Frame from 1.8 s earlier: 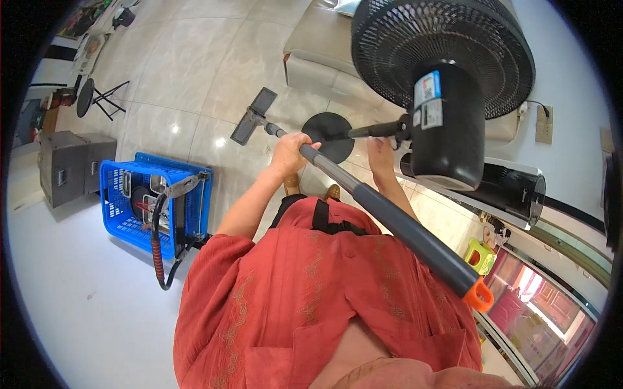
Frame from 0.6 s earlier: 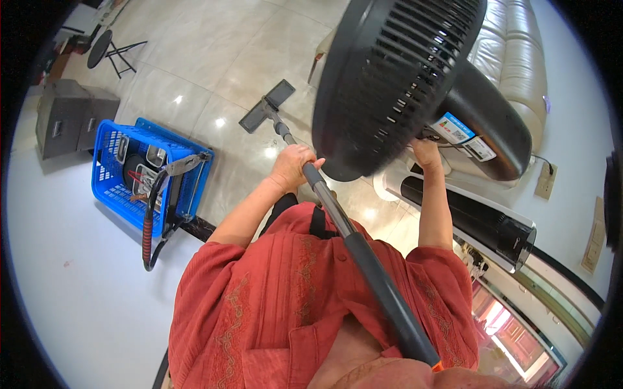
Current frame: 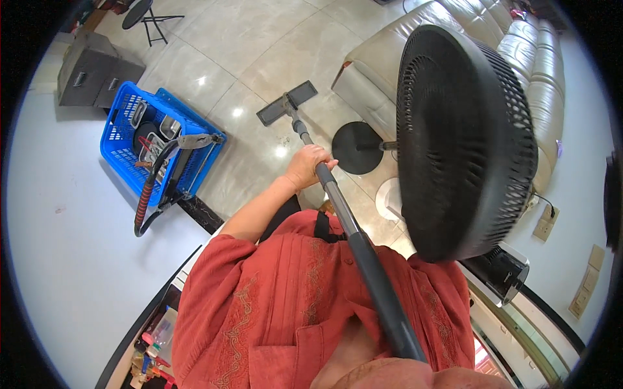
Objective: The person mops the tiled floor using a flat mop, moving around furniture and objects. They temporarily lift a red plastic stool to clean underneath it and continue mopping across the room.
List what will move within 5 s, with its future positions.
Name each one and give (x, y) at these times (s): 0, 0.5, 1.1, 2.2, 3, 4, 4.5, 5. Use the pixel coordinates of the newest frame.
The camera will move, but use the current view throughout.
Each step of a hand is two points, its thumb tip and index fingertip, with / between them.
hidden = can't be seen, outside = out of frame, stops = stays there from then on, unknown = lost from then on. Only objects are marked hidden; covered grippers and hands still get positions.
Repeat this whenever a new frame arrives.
flat mop with grey handle: (337, 197) (334, 203) (349, 192) (291, 135) (398, 226) (304, 168) (351, 235) (410, 298)
left hand: (333, 164)/(323, 164) (330, 165)/(321, 165) (338, 157)/(326, 156) (294, 118)/(287, 119) (370, 185)/(366, 182) (294, 139)/(294, 133) (334, 193)/(328, 193) (387, 258)/(379, 259)
right hand: (415, 153)/(417, 149) (412, 148)/(415, 144) (426, 145)/(428, 141) (328, 216)/(336, 211) (452, 317)/(455, 314) (354, 267)/(359, 267) (399, 316)/(403, 318) (460, 366)/(465, 361)

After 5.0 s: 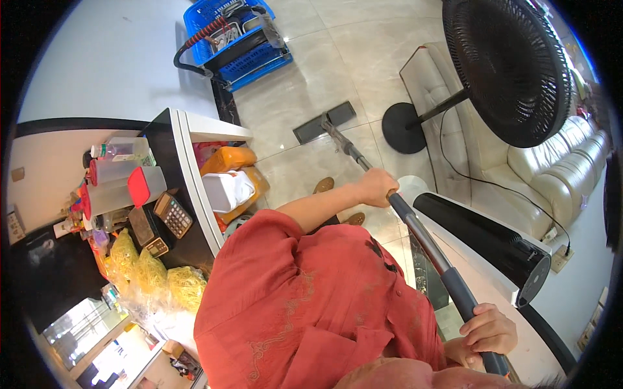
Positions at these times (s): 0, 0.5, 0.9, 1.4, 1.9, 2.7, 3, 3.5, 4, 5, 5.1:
flat mop with grey handle: (414, 225) (291, 128) (375, 187) (328, 180) (400, 291) (407, 244) (399, 328) (379, 306) (380, 324) (346, 336) (354, 349)
left hand: (394, 196)/(385, 192) (284, 123)/(284, 119) (363, 178)/(358, 176) (322, 153)/(313, 159) (383, 244)/(381, 243) (387, 205)/(391, 199) (394, 290)/(385, 282) (373, 253)/(361, 249) (366, 277)/(366, 275) (342, 289)/(338, 289) (352, 307)/(347, 308)
right hand: (463, 353)/(472, 347) (323, 174)/(326, 167) (453, 313)/(462, 312) (384, 277)/(391, 269) (416, 374)/(420, 371) (422, 322)/(423, 320) outside outside outside outside outside

